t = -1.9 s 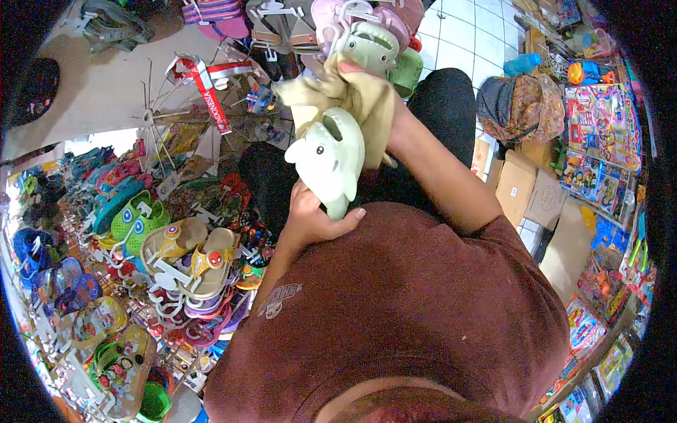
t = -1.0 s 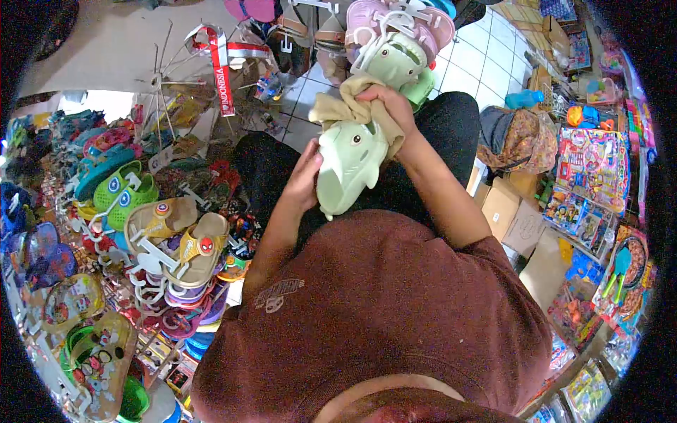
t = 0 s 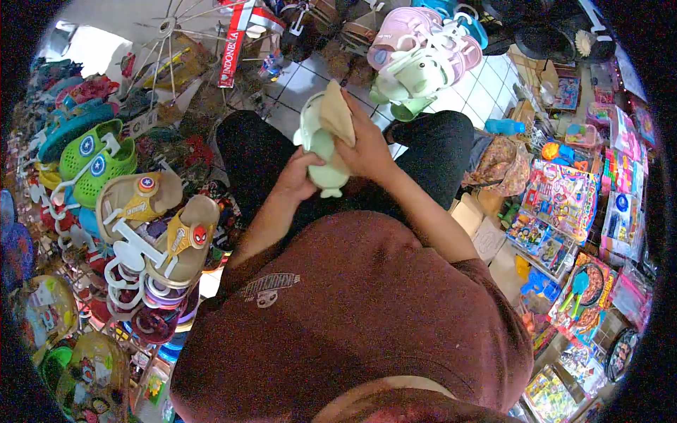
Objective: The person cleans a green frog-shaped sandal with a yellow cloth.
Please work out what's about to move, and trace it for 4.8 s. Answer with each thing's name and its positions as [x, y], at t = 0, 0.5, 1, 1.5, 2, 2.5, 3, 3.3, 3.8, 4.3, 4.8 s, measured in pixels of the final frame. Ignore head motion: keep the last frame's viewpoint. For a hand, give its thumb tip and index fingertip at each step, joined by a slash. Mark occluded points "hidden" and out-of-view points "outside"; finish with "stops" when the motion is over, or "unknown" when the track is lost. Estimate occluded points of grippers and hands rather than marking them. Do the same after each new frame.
pale green shark-shaped sandal: [323, 148] [326, 142] [305, 126] [276, 72] [312, 79] [272, 56] [294, 75] [312, 98] [272, 90] [287, 66] [330, 183]
yellow cloth: [337, 113] [364, 129] [371, 126] [337, 114] [380, 161] [352, 153] [364, 153] [386, 107] [341, 148] [326, 121] [373, 91]
left hand: [322, 161]/[326, 138] [328, 145]/[334, 138] [309, 138]/[320, 118] [240, 115]/[311, 78] [299, 168]/[330, 101] [219, 87]/[273, 45] [280, 100]/[301, 76] [334, 141]/[317, 97] [236, 119]/[286, 74] [276, 108]/[269, 76] [350, 155]/[303, 76]
right hand: [334, 139]/[337, 107] [361, 111]/[367, 109] [390, 105]/[379, 101] [325, 175]/[323, 126] [337, 217]/[346, 93] [343, 190]/[338, 123] [363, 170]/[348, 128] [370, 150]/[377, 94] [349, 186]/[337, 147] [332, 177]/[333, 138] [371, 167]/[372, 104]

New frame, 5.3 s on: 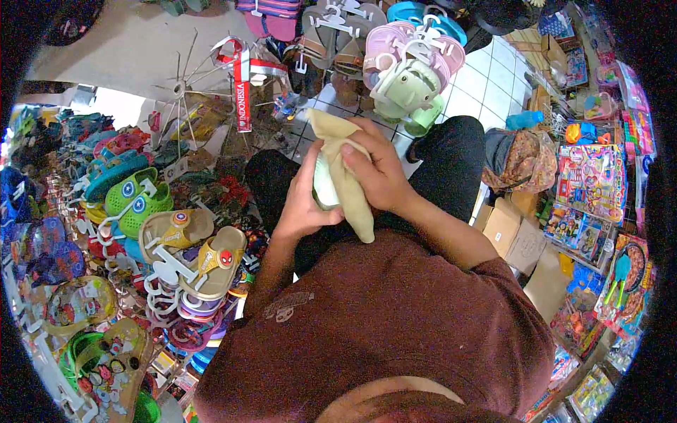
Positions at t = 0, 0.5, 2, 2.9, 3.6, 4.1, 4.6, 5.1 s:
pale green shark-shaped sandal: [325, 182] [300, 174] [310, 167] [289, 187] [282, 169] [278, 184] [275, 153] [311, 175]
yellow cloth: [345, 164] [403, 126] [378, 154] [347, 156] [353, 148] [360, 160] [385, 175] [379, 148]
left hand: [347, 209]/[317, 141] [266, 181]/[311, 149] [279, 161]/[305, 144] [248, 190]/[295, 152] [239, 181]/[303, 143] [223, 195]/[304, 154] [226, 149]/[297, 131] [257, 181]/[312, 149]
right hand: [342, 152]/[338, 141] [385, 126]/[376, 98] [382, 124]/[359, 120] [360, 138]/[348, 129] [387, 137]/[382, 118] [407, 163]/[406, 156] [388, 128]/[366, 135] [377, 122]/[353, 128]

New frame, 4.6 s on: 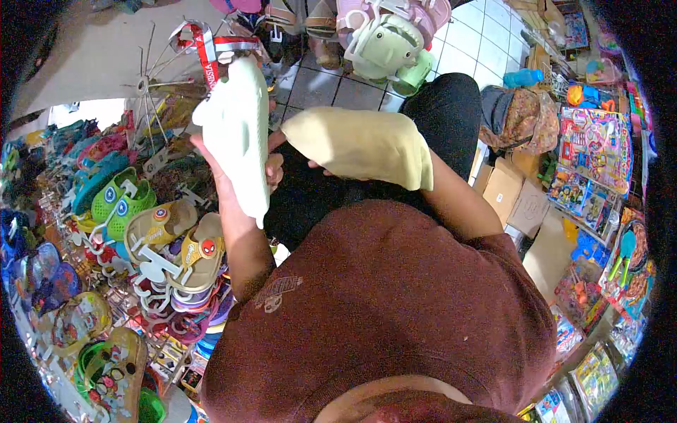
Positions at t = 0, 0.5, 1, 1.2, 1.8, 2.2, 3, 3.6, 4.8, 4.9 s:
pale green shark-shaped sandal: [238, 135] [283, 152] [289, 161] [272, 150] [259, 153] [251, 160] [338, 147] [347, 137] [279, 95] [281, 103]
yellow cloth: [362, 145] [354, 114] [347, 147] [339, 108] [339, 83] [312, 124] [346, 95] [337, 100] [306, 131] [311, 136]
left hand: [185, 141]/[261, 107] [225, 167]/[283, 122] [248, 171]/[281, 134] [229, 166]/[264, 123] [212, 161]/[289, 110] [212, 167]/[274, 122] [335, 174]/[312, 120] [333, 164]/[334, 154] [300, 146]/[296, 117] [276, 142]/[290, 110]
right hand: [361, 91]/[337, 102] [350, 86]/[324, 95] [360, 132]/[354, 132] [369, 119]/[377, 104] [350, 130]/[339, 119] [377, 119]/[370, 126] [353, 95]/[325, 110] [363, 94]/[333, 108] [307, 153]/[281, 129] [312, 158]/[285, 141]

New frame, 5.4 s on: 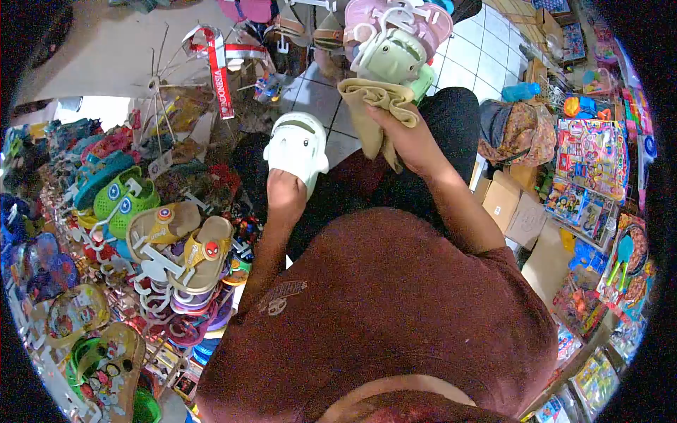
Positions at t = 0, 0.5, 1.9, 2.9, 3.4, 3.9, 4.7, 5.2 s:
pale green shark-shaped sandal: [296, 151] [314, 162] [305, 157] [299, 165] [281, 164] [295, 183] [288, 162] [279, 146]
yellow cloth: [377, 111] [334, 118] [332, 161] [326, 131] [316, 175] [292, 140] [297, 128] [291, 170]
left hand: [299, 173]/[303, 161] [325, 181]/[325, 170] [307, 178]/[311, 166] [299, 167]/[304, 156] [276, 161]/[283, 149] [282, 161]/[299, 150] [271, 152]/[289, 137] [270, 156]/[286, 142]
right hand: [369, 108]/[363, 97] [326, 129]/[316, 116] [338, 177]/[319, 150] [335, 157]/[312, 131] [312, 175]/[303, 160] [295, 162]/[275, 132] [301, 144]/[283, 115] [301, 186]/[279, 171]

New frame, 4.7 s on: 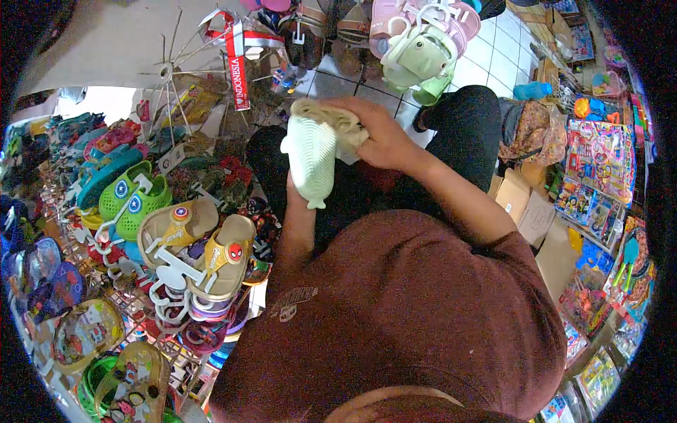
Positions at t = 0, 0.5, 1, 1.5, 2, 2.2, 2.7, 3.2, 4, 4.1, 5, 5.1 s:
pale green shark-shaped sandal: [311, 157] [301, 140] [317, 161] [299, 154] [305, 152] [315, 156] [310, 151] [314, 154] [326, 151] [335, 156] [338, 146] [342, 142]
yellow cloth: [334, 122] [319, 166] [327, 127] [338, 143] [334, 178] [326, 116] [328, 175] [339, 190] [353, 163] [362, 121] [352, 153] [355, 162]
left hand: [294, 146]/[312, 130] [291, 151]/[308, 136] [299, 142]/[319, 129] [292, 141]/[303, 124] [300, 149]/[313, 133] [304, 146]/[316, 131] [305, 151]/[315, 138] [310, 154]/[317, 144] [323, 152]/[328, 144] [331, 155]/[335, 148] [336, 160]/[338, 153] [340, 161]/[341, 156]
right hand: [338, 139]/[319, 107] [328, 183]/[306, 167] [329, 135]/[316, 102] [332, 158]/[321, 127] [334, 188]/[312, 168] [325, 132]/[316, 101] [324, 185]/[306, 172] [341, 200]/[322, 187] [352, 175]/[344, 162] [358, 139]/[351, 118] [365, 156]/[354, 132] [371, 169]/[356, 143]

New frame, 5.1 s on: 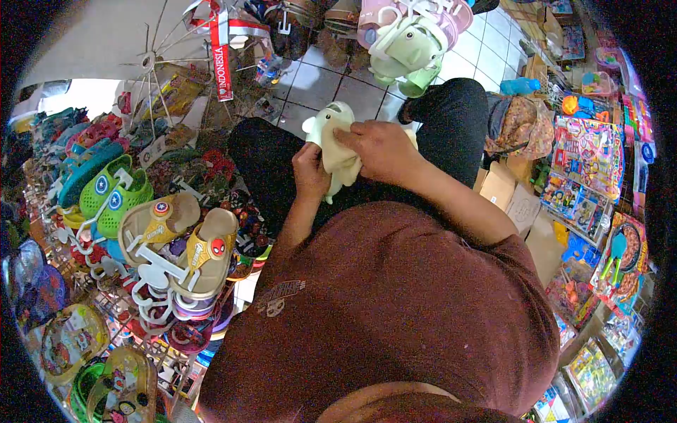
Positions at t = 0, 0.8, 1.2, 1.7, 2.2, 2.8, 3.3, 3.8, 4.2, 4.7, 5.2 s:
pale green shark-shaped sandal: [327, 132] [333, 144] [329, 135] [315, 130] [322, 148] [333, 138] [359, 145] [366, 136] [361, 153] [343, 153] [348, 152]
yellow cloth: [341, 153] [357, 110] [330, 190] [318, 184] [338, 131] [393, 91] [377, 95] [390, 82] [380, 91] [362, 134] [366, 117]
left hand: [325, 152]/[326, 146] [326, 149]/[330, 139] [331, 151]/[329, 142] [309, 150]/[318, 144] [324, 155]/[324, 158] [324, 153]/[328, 153] [351, 155]/[351, 158] [347, 139]/[347, 139] [328, 127]/[363, 132] [303, 133]/[344, 117] [335, 139]/[337, 128]
right hand: [357, 160]/[342, 134] [352, 128]/[348, 104] [339, 192]/[327, 179] [333, 194]/[308, 165] [345, 138]/[332, 110] [387, 90]/[388, 82] [366, 115]/[366, 97] [381, 99]/[377, 88] [374, 110]/[367, 103] [367, 147]/[343, 125] [353, 121]/[359, 111]

